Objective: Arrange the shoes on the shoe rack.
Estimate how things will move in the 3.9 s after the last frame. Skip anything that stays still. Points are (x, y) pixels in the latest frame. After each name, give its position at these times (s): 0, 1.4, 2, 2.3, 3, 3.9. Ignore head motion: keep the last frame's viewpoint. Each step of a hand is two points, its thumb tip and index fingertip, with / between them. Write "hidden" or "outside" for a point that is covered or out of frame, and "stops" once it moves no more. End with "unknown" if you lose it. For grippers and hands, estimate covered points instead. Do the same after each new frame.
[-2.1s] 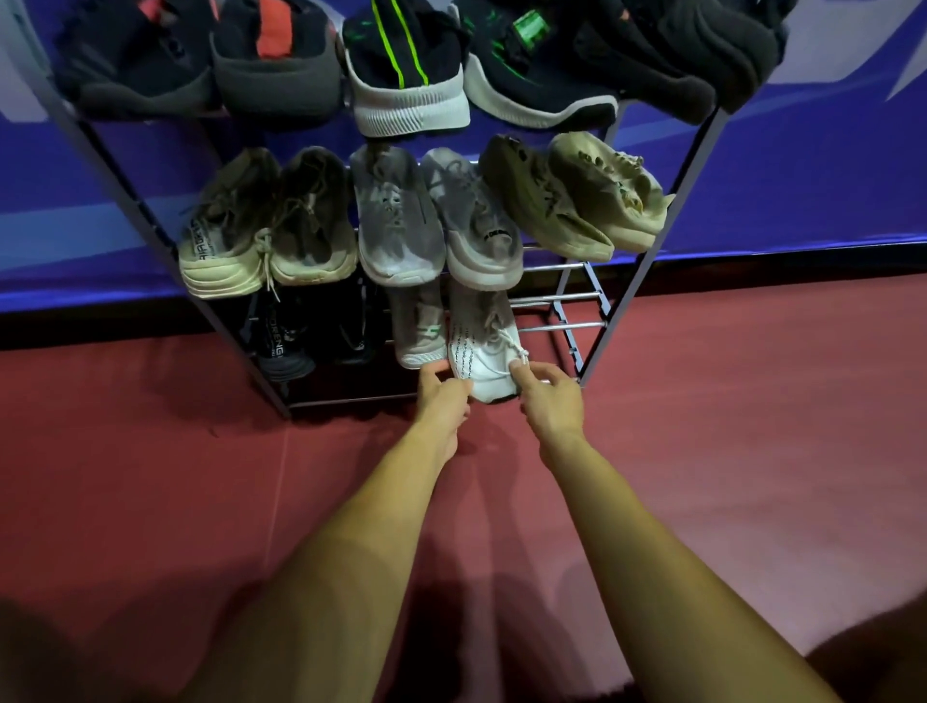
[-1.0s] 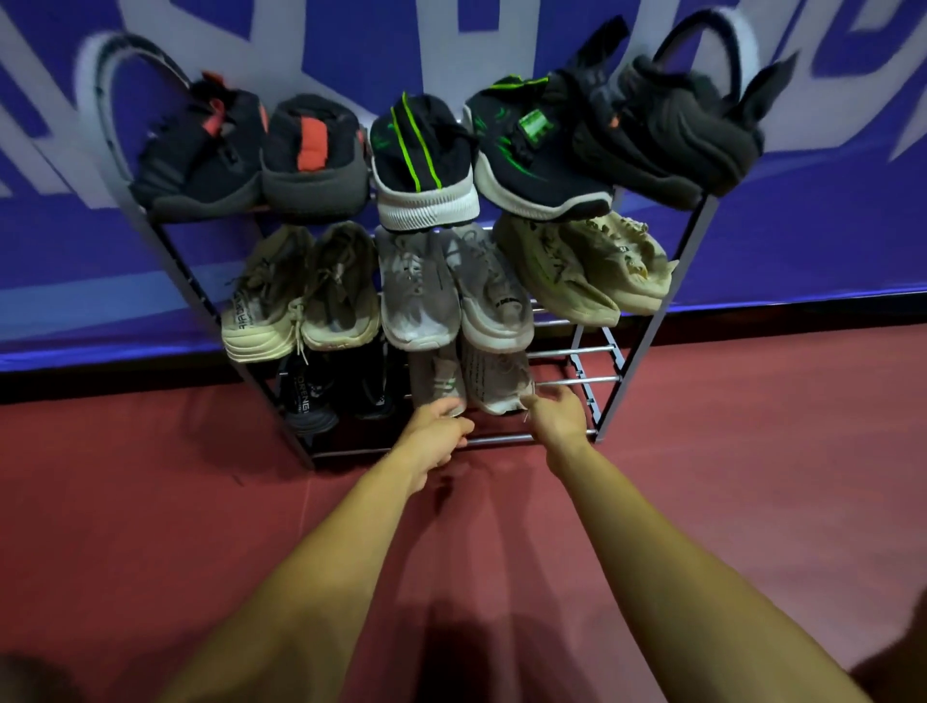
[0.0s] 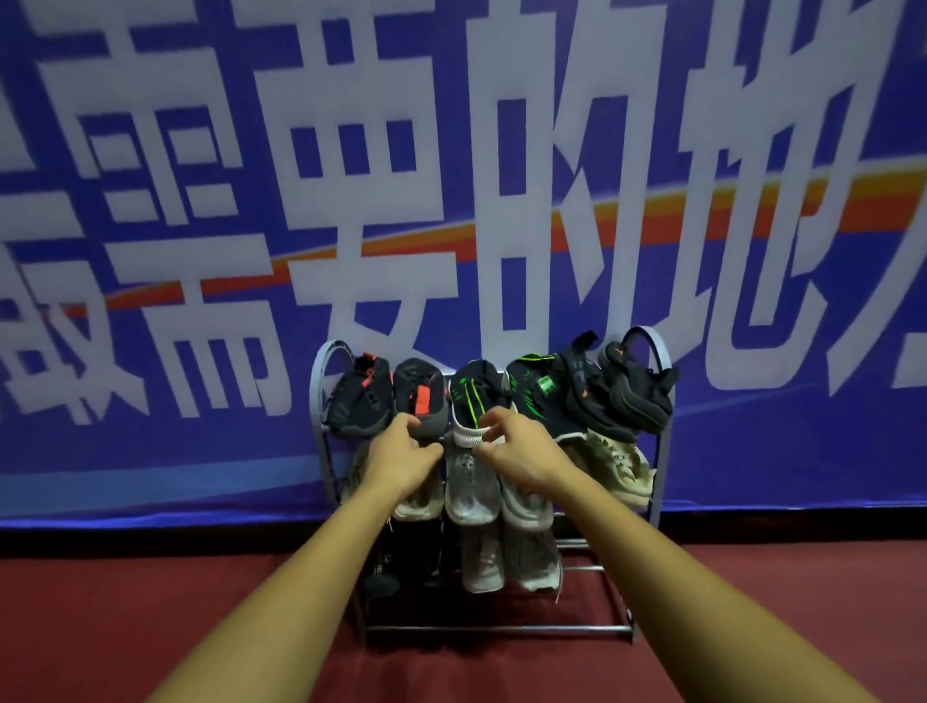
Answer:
black sneaker with red heel tab: (420, 396) (463, 367) (456, 381) (441, 378) (428, 375) (417, 396)
left hand: (439, 446)/(423, 427) (387, 381)/(405, 363) (371, 355)/(385, 380) (433, 372)/(404, 387) (431, 393)/(423, 386) (426, 421)/(390, 409)
right hand: (482, 444)/(479, 426) (504, 350)/(496, 361) (501, 370)/(488, 385) (466, 377)/(459, 388) (441, 403)/(455, 402) (480, 424)/(472, 408)

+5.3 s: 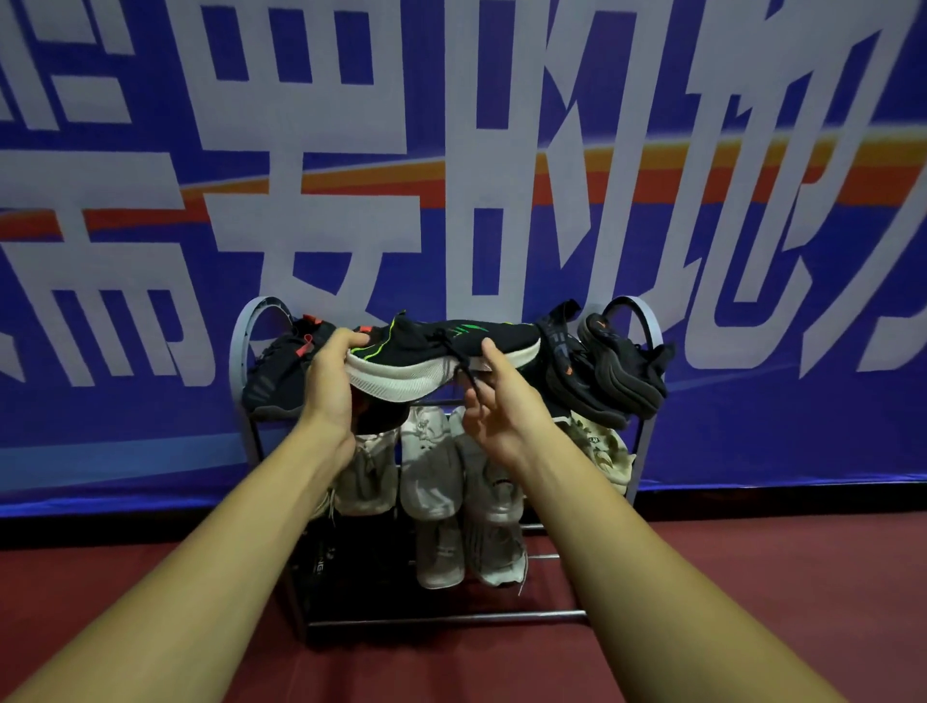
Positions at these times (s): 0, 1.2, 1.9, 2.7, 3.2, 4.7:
black sneaker with green stripes: (437, 355) (411, 326) (440, 362) (443, 371) (447, 378) (447, 378)
black sneaker with orange logo: (624, 365) (624, 365) (624, 365) (624, 365) (624, 365) (514, 334)
left hand: (374, 337)/(389, 347) (413, 334)/(387, 332) (452, 378)/(430, 371) (451, 406)/(431, 399) (565, 386)/(568, 380) (465, 320)/(490, 337)
right hand: (472, 347)/(462, 364) (485, 377)/(486, 371) (468, 400)/(479, 403) (459, 389)/(472, 400) (617, 382)/(606, 384) (647, 335)/(614, 370)

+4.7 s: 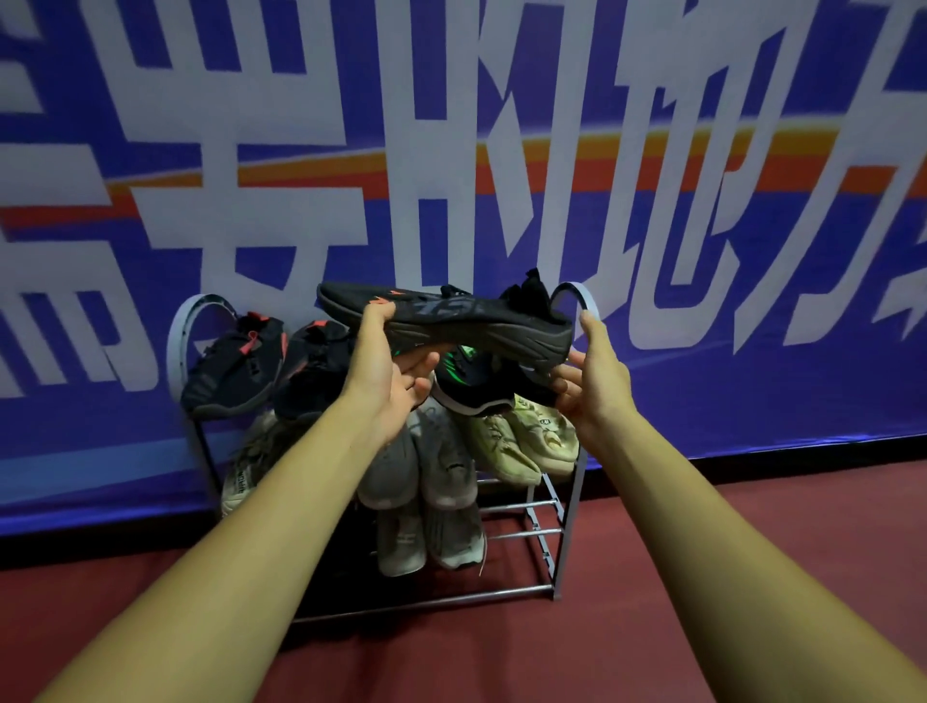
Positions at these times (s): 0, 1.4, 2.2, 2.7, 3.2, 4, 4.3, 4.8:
black sneaker with orange logo: (452, 320) (524, 319) (555, 341) (559, 345) stops
cream chunky sneaker: (251, 461) (251, 461) (251, 461) (251, 461) (251, 461) (251, 461) (249, 442) (247, 450)
left hand: (402, 308)/(430, 325) (527, 354)/(505, 341) (589, 370)/(542, 381) (564, 369)/(545, 346) (540, 407)/(549, 404) (296, 496)/(295, 488) (282, 504)/(274, 477) (254, 511)/(255, 483)
right hand: (577, 315)/(550, 351) (561, 347)/(557, 344) (582, 382)/(576, 385) (581, 393)/(589, 375) (543, 434)/(551, 440) (351, 495)/(361, 502) (300, 499)/(324, 502) (306, 498)/(327, 503)

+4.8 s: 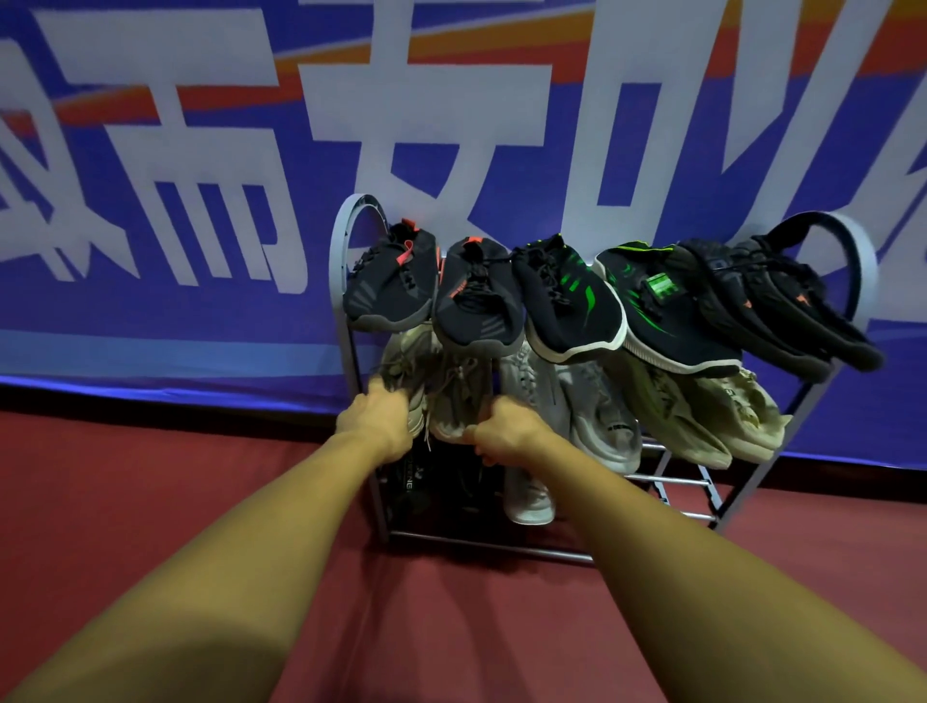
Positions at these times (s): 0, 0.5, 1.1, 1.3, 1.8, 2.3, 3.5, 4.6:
cream chunky sneaker: (404, 370) (409, 367) (485, 410) (523, 429) (570, 420) (541, 427) (473, 413) (398, 383)
left hand: (399, 432)/(399, 404) (379, 396)/(386, 374) (406, 426)/(414, 414) (418, 447)/(431, 433) (512, 454)/(492, 400) (480, 430)/(493, 395) (440, 421)/(435, 410) (390, 426)/(388, 415)
right hand: (456, 430)/(476, 440) (488, 446)/(499, 446) (494, 414)/(502, 428) (529, 385)/(523, 411) (570, 391)/(554, 412) (592, 385)/(566, 414) (470, 450)/(481, 432) (387, 426)/(398, 418)

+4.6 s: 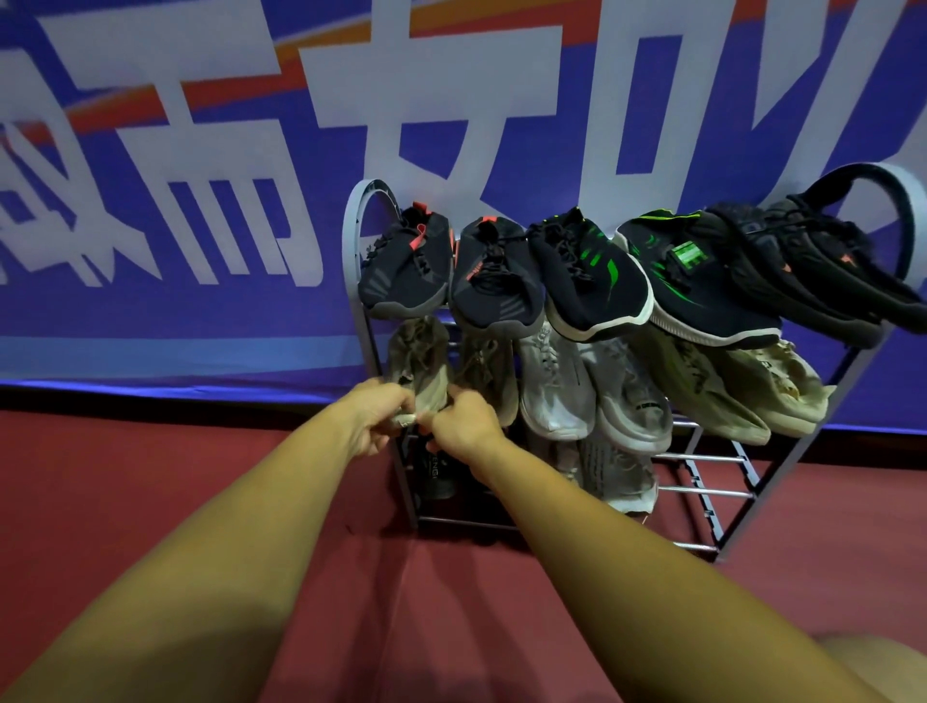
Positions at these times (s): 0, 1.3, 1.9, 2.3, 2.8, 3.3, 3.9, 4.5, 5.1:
light grey-white sneaker: (629, 394) (629, 394) (666, 400) (674, 409) (629, 420) (617, 422) (621, 396) (624, 403) (635, 420)
left hand: (412, 413)/(410, 403) (591, 433)/(575, 412) (606, 425)/(600, 413) (626, 370)/(609, 396) (547, 387)/(558, 392) (544, 378)/(544, 386) (569, 346)/(550, 365) (596, 374)/(566, 381) (582, 379)/(563, 365)
right hand: (409, 414)/(420, 405) (602, 414)/(626, 424) (648, 430)/(650, 422) (637, 396)/(644, 396) (658, 402)/(660, 421) (658, 410)/(657, 407) (667, 418)/(661, 402) (649, 426)/(651, 419) (674, 473)/(685, 469)

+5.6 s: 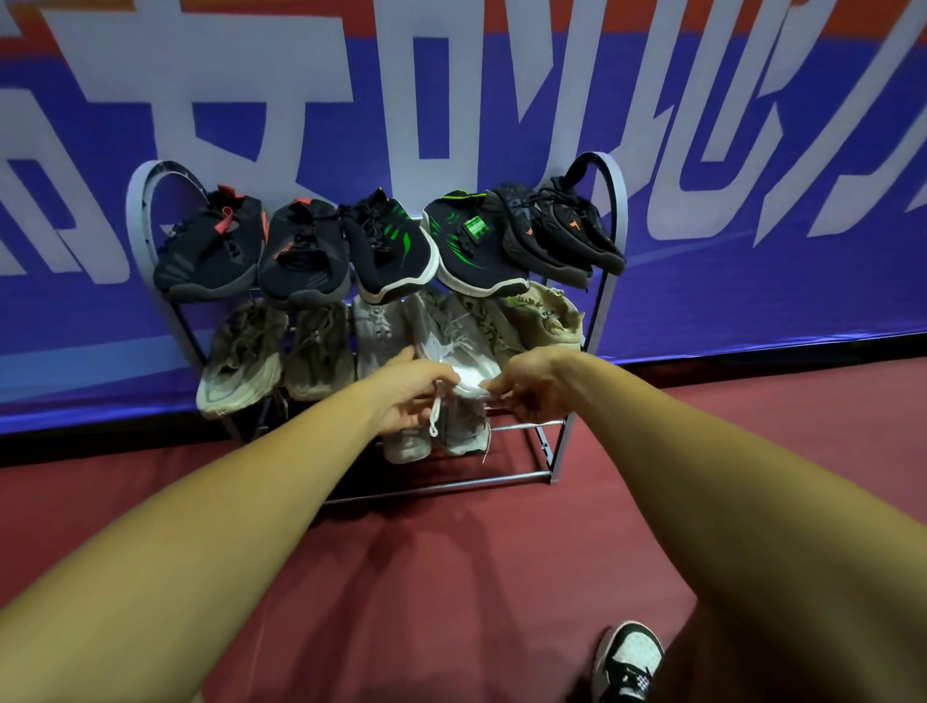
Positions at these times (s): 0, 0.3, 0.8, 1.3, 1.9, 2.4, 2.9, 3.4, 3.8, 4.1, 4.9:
light grey-white sneaker: (453, 345) (449, 337) (451, 329) (441, 322) stops
beige knit sneaker: (545, 316) (545, 316) (545, 316) (545, 316) (547, 317) (545, 319) (490, 337) (457, 373) (458, 387) (476, 391) (499, 372)
left hand: (458, 383)/(446, 364) (453, 371)/(424, 349) (446, 374)/(435, 363) (455, 370)/(452, 373) (544, 350)/(531, 346) (548, 352)/(526, 344) (498, 326)/(470, 333) (444, 370)/(446, 357) (436, 380)/(451, 365) (443, 364)/(431, 377) (507, 406)/(487, 409)
right hand: (484, 394)/(490, 395) (470, 378)/(480, 378) (445, 371)/(462, 369) (496, 371)/(502, 371) (553, 344)/(581, 343) (562, 331)/(559, 334) (488, 347)/(493, 359) (498, 364)/(512, 348) (494, 362)/(483, 353) (491, 354)/(502, 358) (528, 353)/(537, 357)

